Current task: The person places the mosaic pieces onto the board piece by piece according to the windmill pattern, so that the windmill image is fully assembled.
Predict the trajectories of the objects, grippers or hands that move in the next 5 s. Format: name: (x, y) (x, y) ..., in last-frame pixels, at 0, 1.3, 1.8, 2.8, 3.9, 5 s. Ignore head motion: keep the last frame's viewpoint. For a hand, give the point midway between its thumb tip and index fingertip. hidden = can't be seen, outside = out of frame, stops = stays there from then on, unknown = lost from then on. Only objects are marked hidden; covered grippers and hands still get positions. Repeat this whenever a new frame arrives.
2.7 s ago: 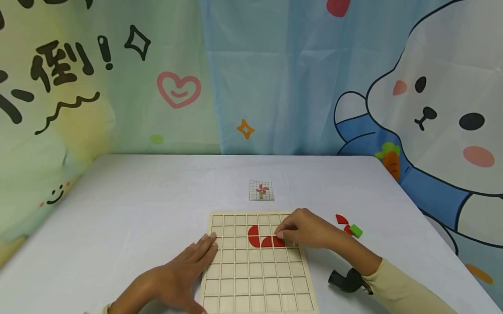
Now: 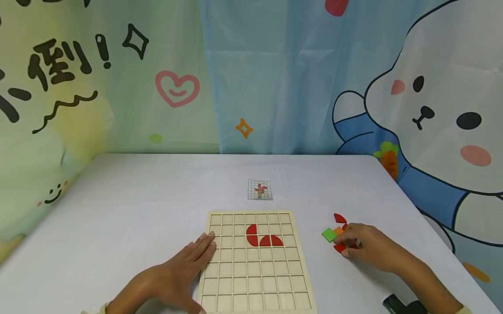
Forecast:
red quarter-circle mosaic piece: (340, 248) (318, 237) (298, 241) (260, 243) (240, 254) (239, 253)
right hand: (341, 247) (323, 234) (301, 237) (264, 238) (246, 247) (247, 250)

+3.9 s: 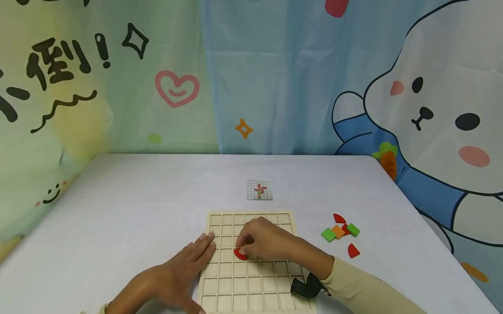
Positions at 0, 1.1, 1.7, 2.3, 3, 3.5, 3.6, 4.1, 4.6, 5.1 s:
right hand: (246, 248) (247, 251) (259, 238) (302, 235) (348, 218) (350, 213) (348, 212) (338, 214) (340, 215) (343, 216)

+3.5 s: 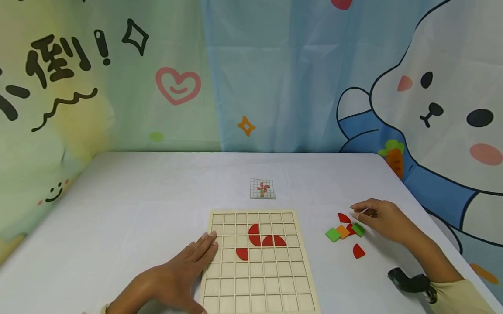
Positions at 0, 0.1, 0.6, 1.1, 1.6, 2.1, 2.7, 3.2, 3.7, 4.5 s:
red quarter-circle mosaic piece: (343, 218) (343, 218) (342, 216) (345, 215) (350, 214) (344, 214) (327, 213) (323, 214) (312, 218) (280, 232)
right hand: (356, 213) (353, 211) (343, 214) (344, 214) (348, 216) (344, 211) (331, 212) (326, 211) (315, 215) (283, 227)

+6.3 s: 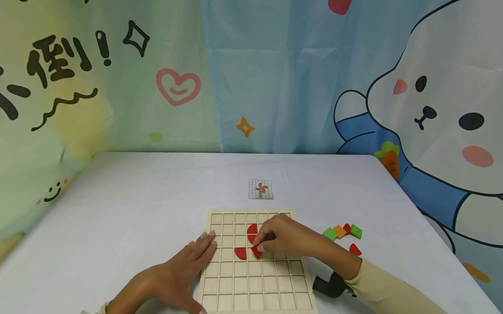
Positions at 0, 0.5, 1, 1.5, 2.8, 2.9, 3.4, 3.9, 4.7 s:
right hand: (264, 247) (262, 247) (260, 248) (258, 247) (291, 237) (296, 235) (321, 242) (350, 244) (355, 251)

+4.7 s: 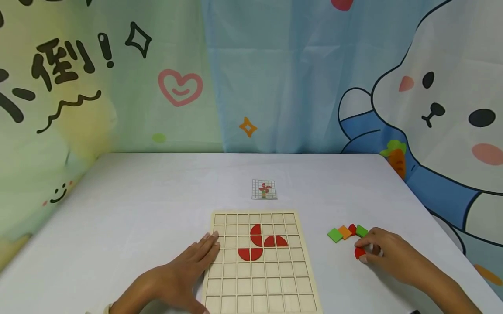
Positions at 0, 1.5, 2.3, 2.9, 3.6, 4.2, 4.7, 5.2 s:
red quarter-circle mosaic piece: (359, 252) (357, 240) (325, 228) (307, 233) (283, 244) (270, 254) stops
right hand: (360, 252) (359, 241) (328, 227) (312, 230) (287, 240) (274, 251) stops

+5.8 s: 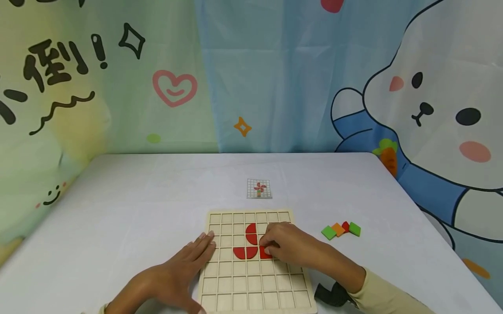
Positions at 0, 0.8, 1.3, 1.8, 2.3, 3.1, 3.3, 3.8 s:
right hand: (269, 246) (272, 235) (289, 235) (316, 223) (336, 218) (350, 225) stops

